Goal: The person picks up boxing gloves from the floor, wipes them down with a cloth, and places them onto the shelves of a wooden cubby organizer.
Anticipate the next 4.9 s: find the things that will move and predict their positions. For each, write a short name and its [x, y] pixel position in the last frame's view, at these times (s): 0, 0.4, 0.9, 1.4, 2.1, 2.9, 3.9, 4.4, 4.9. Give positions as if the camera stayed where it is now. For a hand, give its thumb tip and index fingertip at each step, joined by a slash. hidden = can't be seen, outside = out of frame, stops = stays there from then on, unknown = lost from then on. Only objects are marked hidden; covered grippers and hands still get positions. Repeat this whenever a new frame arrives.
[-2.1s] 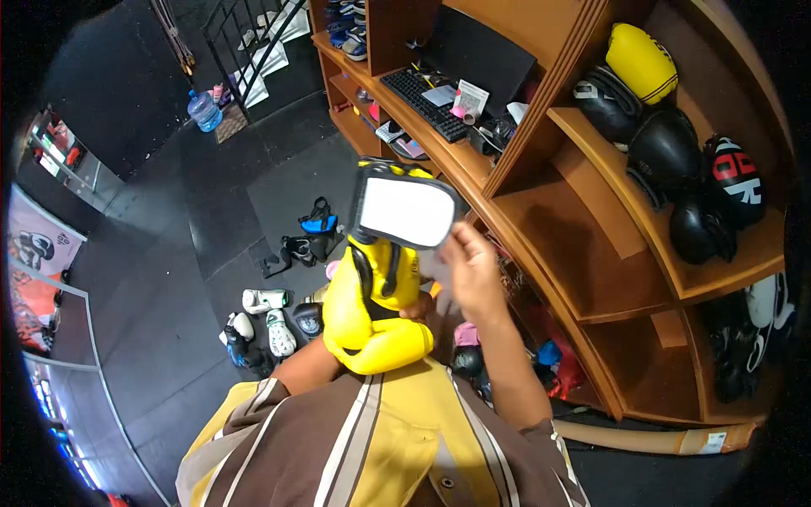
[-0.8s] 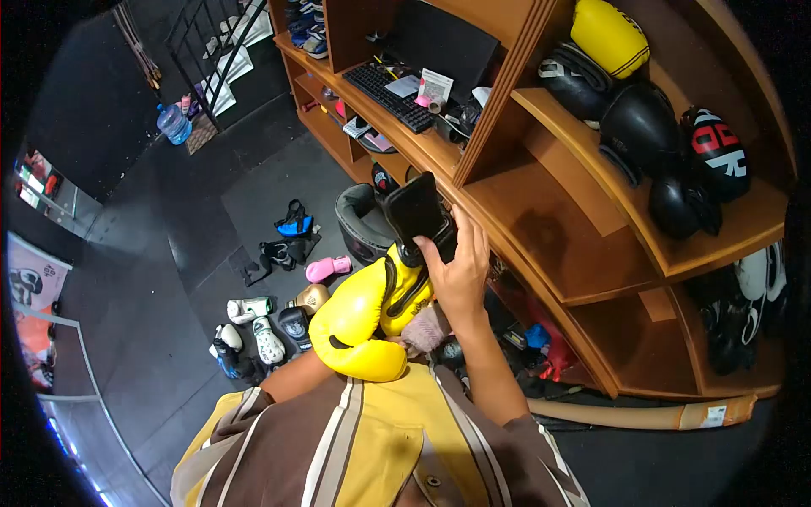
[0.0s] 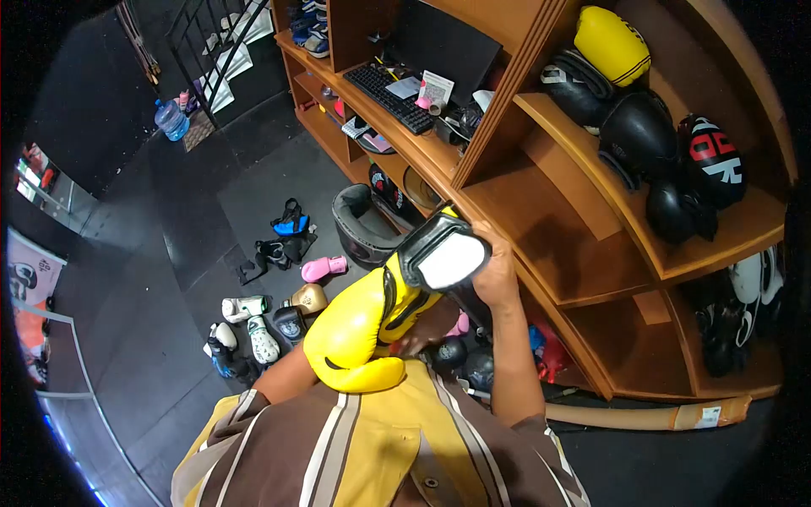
yellow boxing glove: [380, 304] [391, 305] [386, 321] [384, 326] [390, 311] [409, 335] [426, 318] [438, 306] [442, 307]
grayish-pink cloth: [392, 259] [376, 226] [376, 255] hidden hidden [432, 284] [420, 249] [443, 236] [458, 237]
left hand: [390, 297]/[418, 301] [392, 294]/[396, 256] [411, 284]/[403, 282] [416, 274]/[398, 281] [407, 296]/[404, 270] [424, 310]/[419, 302] [389, 276]/[403, 253] [430, 271]/[428, 253] [456, 248]/[447, 255]
right hand: [446, 249]/[475, 255] [441, 250]/[480, 270] [447, 290]/[465, 296] [429, 291]/[439, 291] [526, 333]/[492, 345] [453, 362]/[440, 338] [454, 360]/[451, 330] [456, 339]/[454, 310] [445, 322]/[439, 295]

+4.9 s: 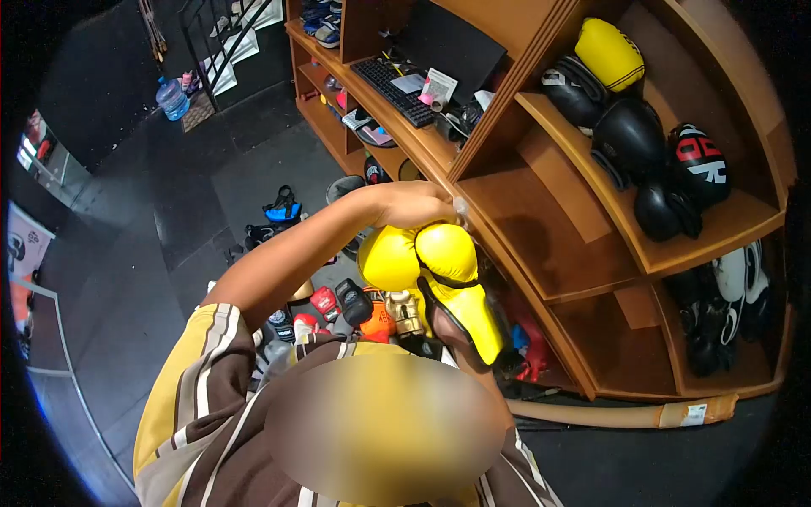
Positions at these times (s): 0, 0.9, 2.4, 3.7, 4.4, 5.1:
yellow boxing glove: [441, 276] [443, 294] [511, 225] [501, 218] [515, 224] [528, 208]
grayish-pink cloth: [460, 209] [472, 225] [494, 263] hidden [447, 240] [462, 268]
left hand: [459, 217]/[448, 227] [460, 238]/[453, 234] [501, 271]/[465, 269] [482, 275]/[465, 234] [488, 282]/[479, 269] [529, 285]/[508, 278]
right hand: [442, 293]/[437, 268] [444, 283]/[437, 261] [507, 254]/[496, 235] [521, 230]/[513, 211] [531, 224]/[523, 204] [555, 221]/[546, 201]

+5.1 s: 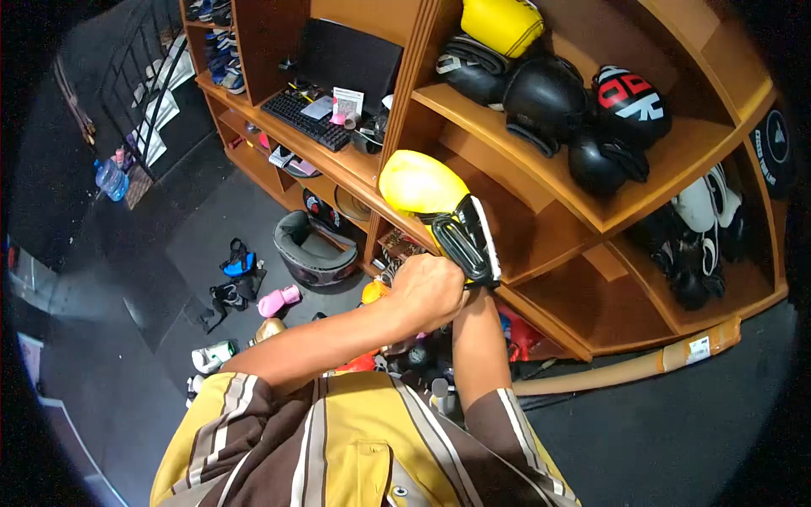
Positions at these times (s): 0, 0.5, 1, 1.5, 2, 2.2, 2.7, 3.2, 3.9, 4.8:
yellow boxing glove: [441, 213] [443, 233] [395, 276] [398, 281] [380, 298] [386, 317] [351, 250] [375, 299] [339, 273] [359, 279]
grayish-pink cloth: [389, 293] [405, 314] [322, 286] [321, 295] [321, 303] [317, 261] [280, 180] [349, 201] hidden [414, 284]
left hand: [464, 291]/[441, 289] [407, 302]/[390, 290] [350, 240]/[362, 238] [343, 261]/[357, 237] [355, 265]/[345, 230] [361, 276]/[347, 256] [315, 202]/[301, 187] [331, 216]/[339, 181] [318, 279]/[349, 271] [344, 312]/[368, 293]
right hand: [474, 217]/[460, 198] [439, 240]/[433, 221] [390, 262]/[389, 241] [385, 261]/[384, 240] [382, 259]/[380, 238] [385, 279]/[385, 257] [471, 377]/[460, 369] [398, 301]/[402, 269] [382, 280]/[412, 241] [388, 339]/[386, 285]

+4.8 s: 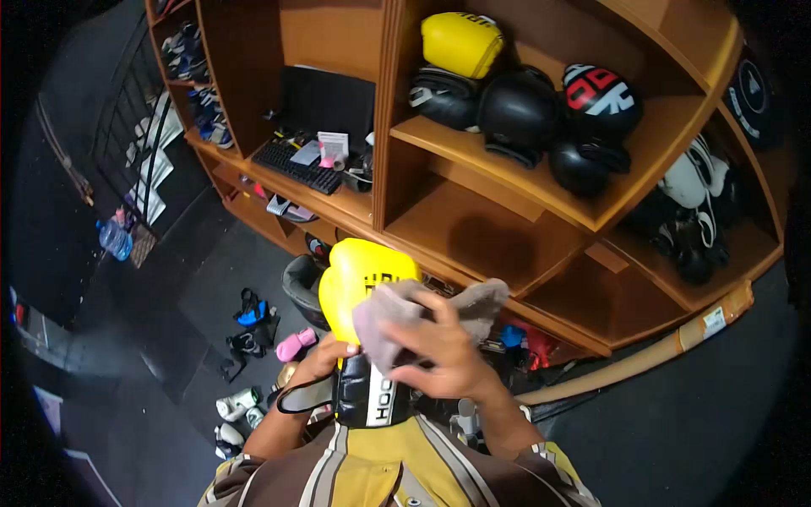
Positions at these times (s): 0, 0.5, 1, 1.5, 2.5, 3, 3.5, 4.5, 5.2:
yellow boxing glove: [365, 317] [372, 319] [410, 348] [368, 320] [329, 276] [339, 270] [321, 283] [309, 279] [304, 296]
grayish-pink cloth: [412, 317] [410, 280] [441, 272] [413, 321] [367, 346] [406, 275] [408, 307] [410, 355] [483, 268]
left hand: [355, 349]/[376, 329] [392, 354]/[395, 322] [395, 383]/[409, 347] [356, 336]/[372, 329] [341, 274]/[346, 268] [313, 296]/[294, 278] [334, 311]/[342, 302] [331, 321]/[323, 309] [313, 325]/[318, 314]
right hand: [395, 369]/[386, 322] [387, 334]/[386, 287] [426, 273]/[399, 264] [409, 331]/[419, 309] [355, 384]/[352, 366] [405, 330]/[403, 305] [412, 311]/[408, 311] [437, 313]/[430, 311] [490, 259]/[495, 255]

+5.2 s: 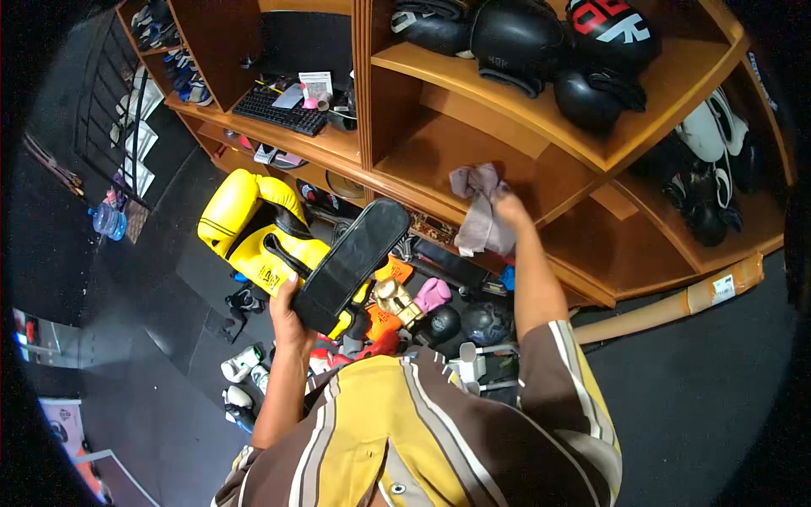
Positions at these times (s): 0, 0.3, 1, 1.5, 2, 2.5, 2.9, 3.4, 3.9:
yellow boxing glove: [281, 247] [296, 250] [321, 246] [306, 256] [328, 265] [311, 300] [329, 295] [338, 299] [345, 307]
grayish-pink cloth: [482, 207] [476, 207] [429, 245] [388, 250] [381, 238] [388, 255] [403, 267] [394, 273] [393, 280]
left hand: [292, 278]/[298, 265] [307, 278]/[313, 270] [343, 279]/[343, 262] [314, 271]/[319, 261] [327, 292]/[326, 281] [349, 338]/[360, 310] [349, 309]/[352, 314] [348, 299]/[352, 310] [352, 295]/[355, 311]
right hand: [489, 197]/[494, 193] [476, 218]/[486, 219] [406, 258]/[396, 248] [376, 270]/[368, 262] [407, 257]/[401, 248] [396, 268]/[386, 263] [403, 272]/[388, 271] [392, 286]/[381, 282] [389, 293]/[379, 285]

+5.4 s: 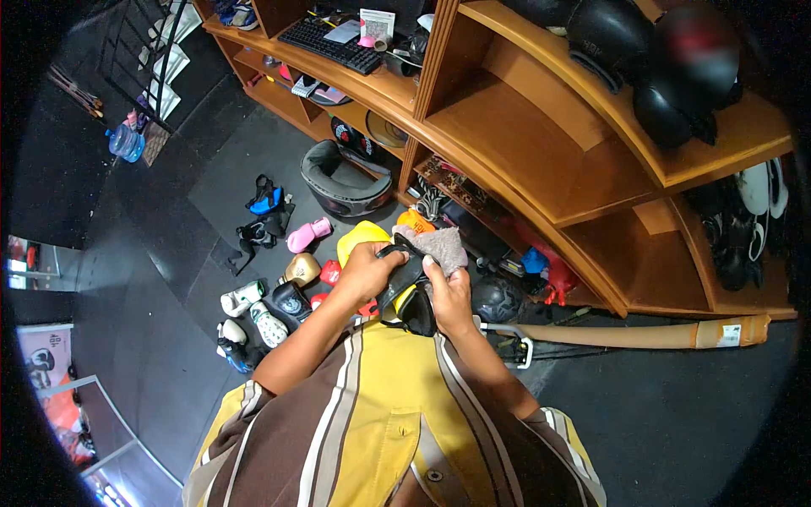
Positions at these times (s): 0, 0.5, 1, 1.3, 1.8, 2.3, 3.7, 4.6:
yellow boxing glove: [390, 273] [393, 268] [389, 289] [394, 297] [399, 306] [400, 309] [396, 280] [390, 242]
grayish-pink cloth: [438, 247] [438, 250] [417, 262] [441, 276] [439, 288] hidden [438, 321] [439, 306]
left hand: [404, 256]/[405, 260] [403, 262]/[405, 263] [396, 274]/[402, 274] [401, 280]/[404, 283] [407, 292]/[408, 294] [405, 294]/[407, 296] [408, 296]/[410, 292] [430, 301]/[416, 244]
right hand: [428, 261]/[420, 250] [439, 259]/[431, 241] [418, 273]/[433, 252] [424, 280]/[453, 254] [442, 297]/[461, 272] [430, 306]/[426, 297] [413, 290]/[421, 299] [430, 256]/[427, 265]

